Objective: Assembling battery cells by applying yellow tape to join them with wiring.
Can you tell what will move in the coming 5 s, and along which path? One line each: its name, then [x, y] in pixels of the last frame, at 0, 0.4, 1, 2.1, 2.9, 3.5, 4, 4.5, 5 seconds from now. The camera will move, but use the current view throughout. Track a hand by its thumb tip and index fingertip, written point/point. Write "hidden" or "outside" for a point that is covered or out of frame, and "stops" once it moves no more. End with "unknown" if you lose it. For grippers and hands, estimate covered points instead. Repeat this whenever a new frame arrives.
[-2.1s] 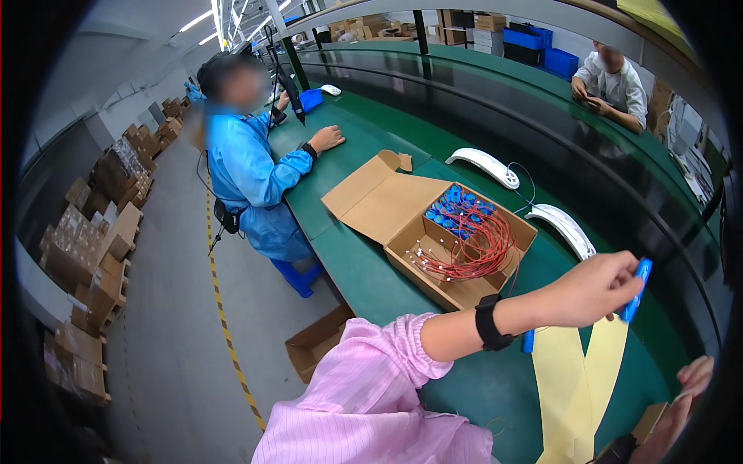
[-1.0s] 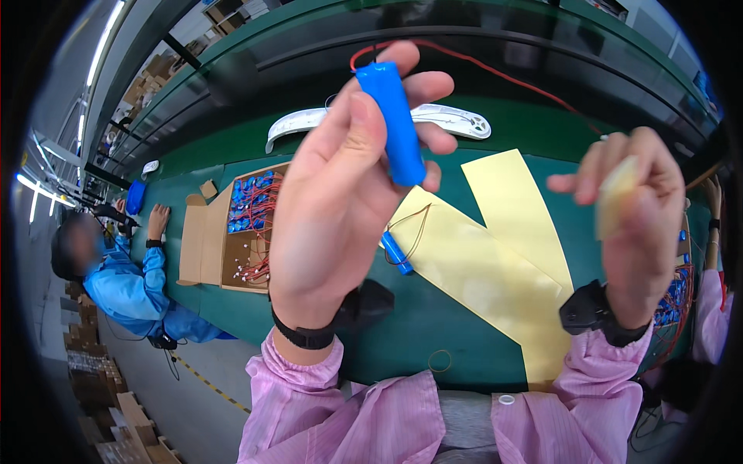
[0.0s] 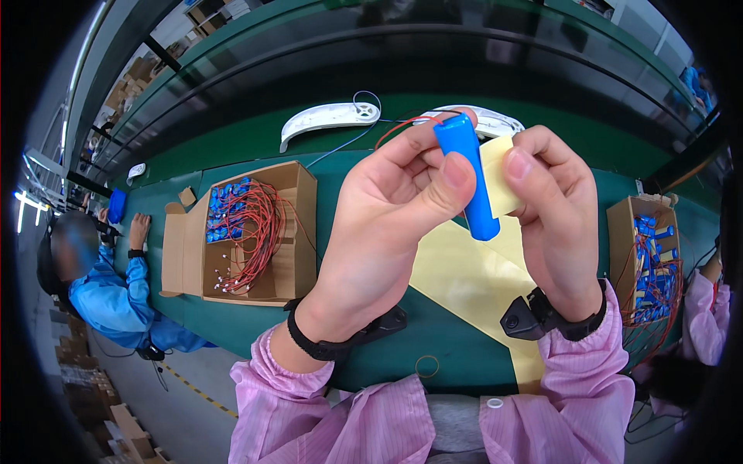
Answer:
blue battery cell with red wire: [468, 176] [457, 202] [500, 242] [672, 172] [667, 216] [671, 225] hidden hidden hidden
blue battery cell with red wire: [373, 262] [373, 262] [373, 262] [373, 262] [368, 258] [374, 245] [526, 336] [542, 314] [458, 149]
small yellow tape piece: [500, 176] [466, 207] hidden [675, 180] [666, 220] hidden hidden hidden hidden
small yellow tape piece: hidden hidden hidden hidden hidden hidden hidden [646, 299] [549, 162]
left hand: [458, 160]/[463, 118] [464, 189]/[489, 152] [520, 243]/[531, 224] [464, 320]/[466, 286] [377, 261]/[342, 270] [391, 239]/[367, 246] [519, 349]/[521, 324] [535, 326]/[533, 304] [461, 153]/[461, 124]
right hand: [512, 157]/[502, 157] [477, 223]/[511, 174] [524, 209]/[518, 191] [703, 151]/[692, 148] [678, 197]/[676, 205] [622, 282]/[617, 270] [553, 321]/[543, 313] [650, 306]/[659, 305] [565, 168]/[570, 203]

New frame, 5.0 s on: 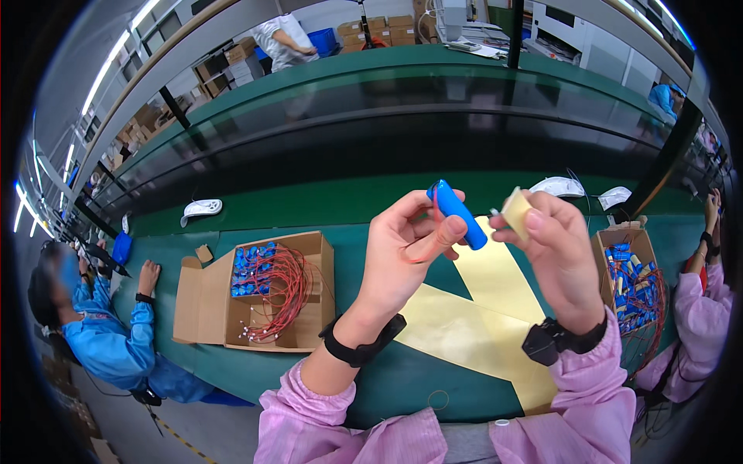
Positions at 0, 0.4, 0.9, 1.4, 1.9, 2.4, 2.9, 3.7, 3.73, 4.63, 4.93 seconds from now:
blue battery cell with red wire: [457, 215] [455, 208] [457, 207] [460, 214] [464, 213] [476, 211] [472, 209] [498, 229] [502, 229] [524, 236] [524, 237]
small yellow tape piece: [517, 215] [509, 197] [487, 214] [480, 215] [485, 208] [481, 220] [488, 224] [497, 231] [501, 231] [527, 238] [524, 241]
left hand: [461, 217]/[458, 197] [460, 213]/[457, 183] [459, 214]/[458, 188] [468, 229]/[462, 194] [462, 237]/[465, 208] [483, 225]/[489, 195] [467, 211]/[456, 180] [510, 242]/[480, 184] [512, 243]/[483, 184] [514, 267]/[508, 225] [513, 269]/[509, 235]
right hand: [527, 216]/[534, 238] [514, 202]/[522, 227] [493, 222]/[508, 236] [491, 225]/[502, 240] [480, 225]/[490, 235] [481, 239]/[507, 214] [483, 227]/[490, 185] [514, 223]/[500, 187] [517, 221]/[503, 188] [540, 206]/[552, 144] [541, 220]/[553, 147]

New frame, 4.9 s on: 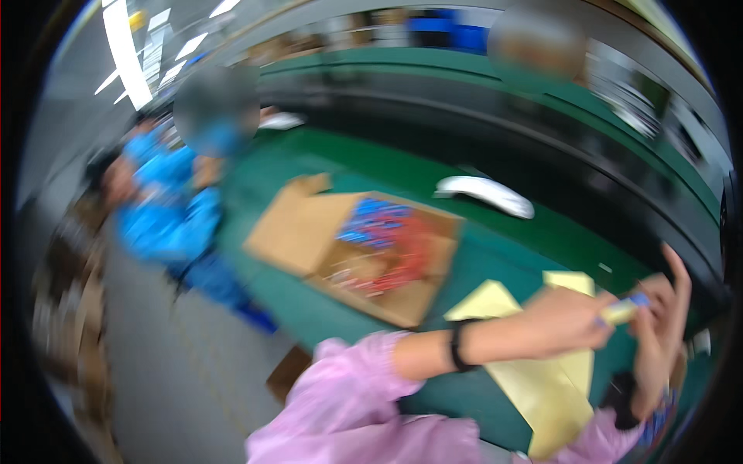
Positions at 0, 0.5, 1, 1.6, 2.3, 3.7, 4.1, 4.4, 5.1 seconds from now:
blue battery cell with red wire: [622, 310] [682, 341] hidden hidden hidden [678, 379] [674, 373] [669, 370] hidden
small yellow tape piece: [619, 313] [678, 341] hidden hidden hidden [674, 380] [671, 375] [668, 371] hidden
left hand: [600, 332]/[607, 303] [581, 301]/[574, 302] [517, 370]/[529, 362] [516, 368]/[525, 364] [514, 369]/[524, 364] [511, 368]/[521, 364] [513, 368]/[524, 364] [503, 369]/[516, 366] [511, 380]/[531, 363]

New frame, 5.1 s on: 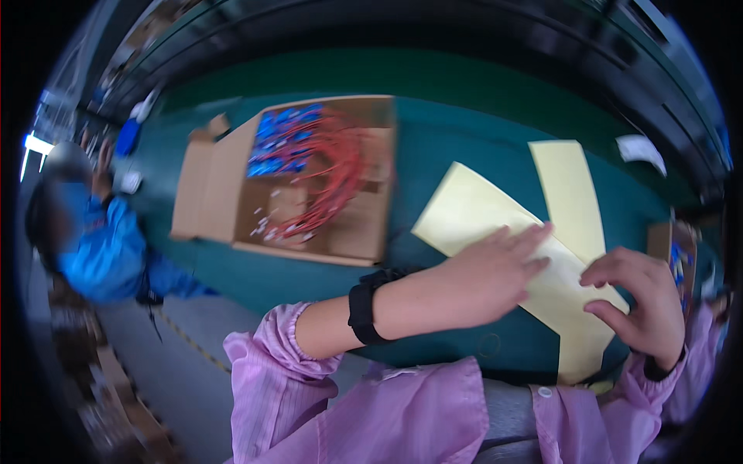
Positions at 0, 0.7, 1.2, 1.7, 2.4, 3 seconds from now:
left hand: [521, 291]/[540, 263] [265, 212]/[266, 189] [261, 180]/[253, 158] [283, 175]/[268, 156] [283, 173]/[268, 146] [292, 174]/[286, 137]
right hand: [586, 309]/[592, 284] [482, 192]/[483, 176] [369, 170]/[369, 160] [412, 203]/[400, 184] [535, 221]/[529, 205] [614, 247]/[623, 230]

